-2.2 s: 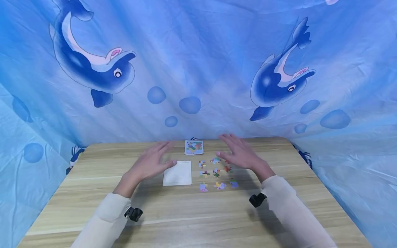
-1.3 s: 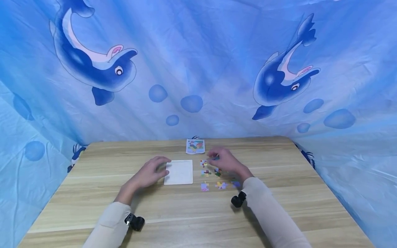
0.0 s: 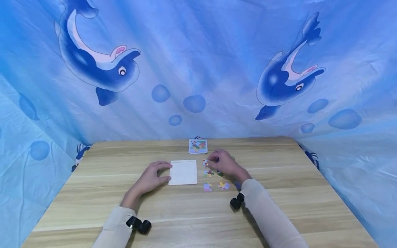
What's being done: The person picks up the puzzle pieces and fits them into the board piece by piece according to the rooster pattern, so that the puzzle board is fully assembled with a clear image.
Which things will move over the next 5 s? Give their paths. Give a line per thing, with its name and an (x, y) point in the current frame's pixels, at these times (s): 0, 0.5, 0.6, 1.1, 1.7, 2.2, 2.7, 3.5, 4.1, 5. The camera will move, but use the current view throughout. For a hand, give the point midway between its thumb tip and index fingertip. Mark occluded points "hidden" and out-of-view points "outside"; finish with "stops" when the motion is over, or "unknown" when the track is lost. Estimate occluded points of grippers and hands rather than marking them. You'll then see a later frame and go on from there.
white puzzle piece with red and yellow marks: (206, 163) (197, 163) (193, 164) (181, 166) (177, 166) stops
right hand: (204, 165) (194, 165) (191, 165) (179, 167) (175, 167) (174, 167) (177, 165) (221, 157) (219, 161) (219, 161)

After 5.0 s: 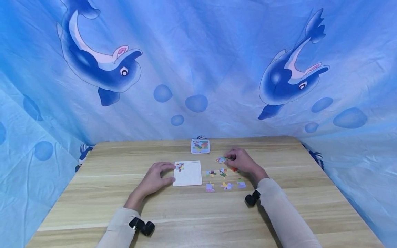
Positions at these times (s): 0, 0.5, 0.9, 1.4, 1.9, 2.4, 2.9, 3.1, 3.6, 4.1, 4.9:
light blue puzzle piece: (222, 160) (214, 159) (205, 160) (193, 163) (188, 165) stops
right hand: (221, 161) (214, 160) (204, 161) (193, 163) (187, 166) (186, 166) (185, 166) (187, 166) (219, 161) (232, 160) (232, 160)

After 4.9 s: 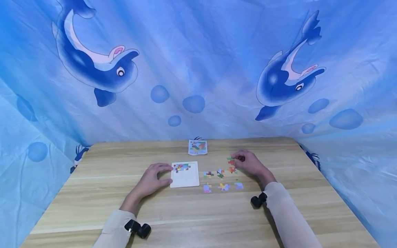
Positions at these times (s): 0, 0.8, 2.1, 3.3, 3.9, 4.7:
green and red puzzle piece: (231, 161) (228, 161) (198, 165) (193, 167) stops
right hand: (229, 161) (226, 161) (196, 166) (189, 167) (190, 167) (207, 176)

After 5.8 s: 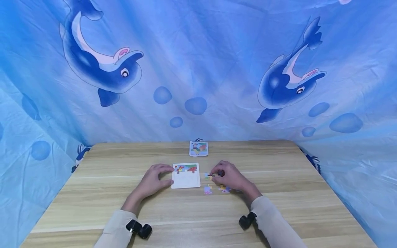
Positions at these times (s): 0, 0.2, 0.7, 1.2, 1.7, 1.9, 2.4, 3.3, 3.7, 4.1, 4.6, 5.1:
pale blue, yellow and brown puzzle piece: (208, 176) (209, 175) (202, 174) (192, 175) (184, 176) (181, 177) (178, 176) stops
right hand: (208, 179) (208, 178) (201, 176) (191, 175) (183, 177) (180, 177) (177, 177) (176, 176) (176, 176) (172, 177) stops

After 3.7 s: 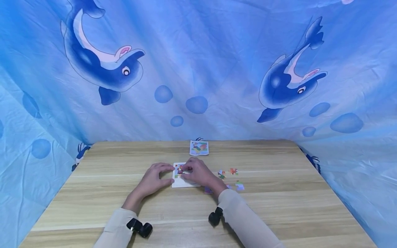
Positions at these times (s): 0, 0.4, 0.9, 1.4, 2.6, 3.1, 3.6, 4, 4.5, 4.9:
right hand: (176, 175) (173, 176) (172, 176) (172, 175) (177, 173) (208, 170) (221, 176) stops

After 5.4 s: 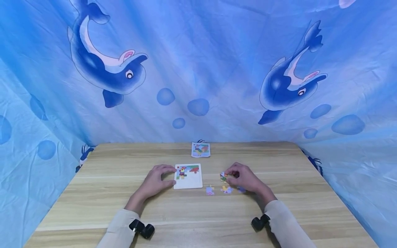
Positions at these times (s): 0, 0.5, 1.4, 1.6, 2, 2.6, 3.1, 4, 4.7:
green multicolored puzzle piece: (223, 176) (221, 172) (194, 174) (192, 174) (188, 176) stops
right hand: (223, 179) (219, 175) (192, 176) (190, 176) (186, 176) (186, 177) (185, 175) (185, 176) (218, 172)

